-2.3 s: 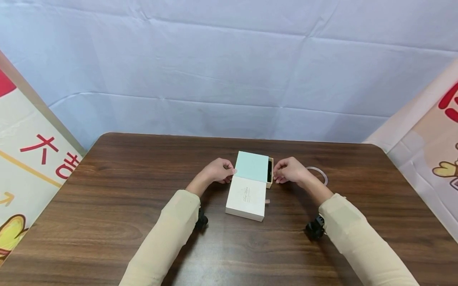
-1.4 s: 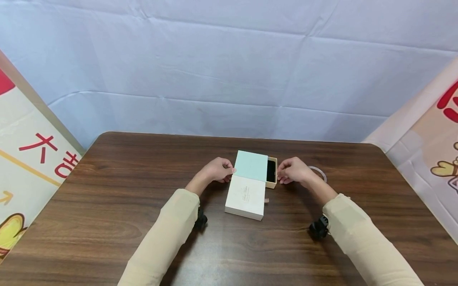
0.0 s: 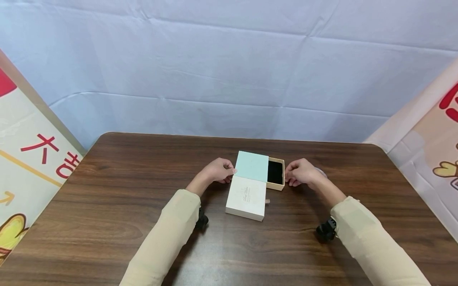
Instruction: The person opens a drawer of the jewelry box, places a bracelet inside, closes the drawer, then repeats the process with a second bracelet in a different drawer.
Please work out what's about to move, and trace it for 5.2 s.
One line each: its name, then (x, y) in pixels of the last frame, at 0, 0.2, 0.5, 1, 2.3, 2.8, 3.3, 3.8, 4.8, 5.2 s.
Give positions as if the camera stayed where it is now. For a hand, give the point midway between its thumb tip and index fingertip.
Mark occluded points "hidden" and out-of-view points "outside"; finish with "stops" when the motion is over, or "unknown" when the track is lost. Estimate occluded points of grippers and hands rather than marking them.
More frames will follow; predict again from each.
right hand: (291, 176) (292, 176) (293, 177) (295, 177) (303, 179) (304, 179) (306, 176) (313, 172) (329, 169) (328, 172)

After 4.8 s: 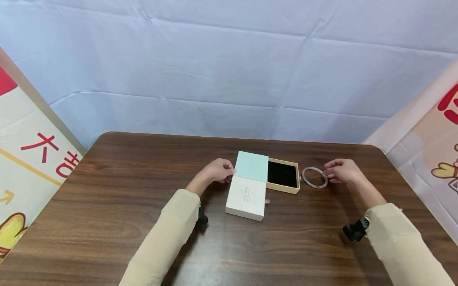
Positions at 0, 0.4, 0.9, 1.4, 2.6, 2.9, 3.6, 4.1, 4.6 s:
pale translucent bangle bracelet: (315, 178) (315, 178) (313, 179) (313, 179) (312, 178) (313, 176) (311, 166) (297, 169) (289, 172)
right hand: (328, 169) (328, 173) (326, 177) (325, 176) (325, 174) (325, 172) (325, 161) (311, 164) (302, 167)

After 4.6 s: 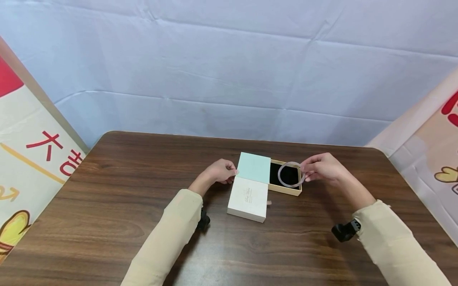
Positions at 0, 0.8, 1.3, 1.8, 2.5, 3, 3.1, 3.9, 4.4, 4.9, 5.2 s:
right hand: (305, 169) (301, 169) (302, 171) (305, 170) (309, 178) (306, 180) stops

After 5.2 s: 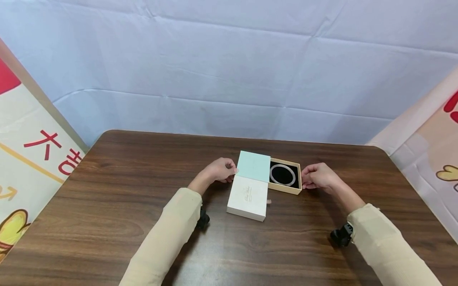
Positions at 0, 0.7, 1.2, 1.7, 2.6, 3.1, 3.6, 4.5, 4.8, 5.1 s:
tan jewelry box drawer with black lining: (285, 176) (283, 176) (283, 175) (281, 175) (279, 174) (277, 174) (275, 174) (273, 173) stops
right hand: (305, 179) (303, 179) (302, 177) (299, 176) (294, 175) (291, 174) (288, 174) (284, 173) (282, 174) (280, 173)

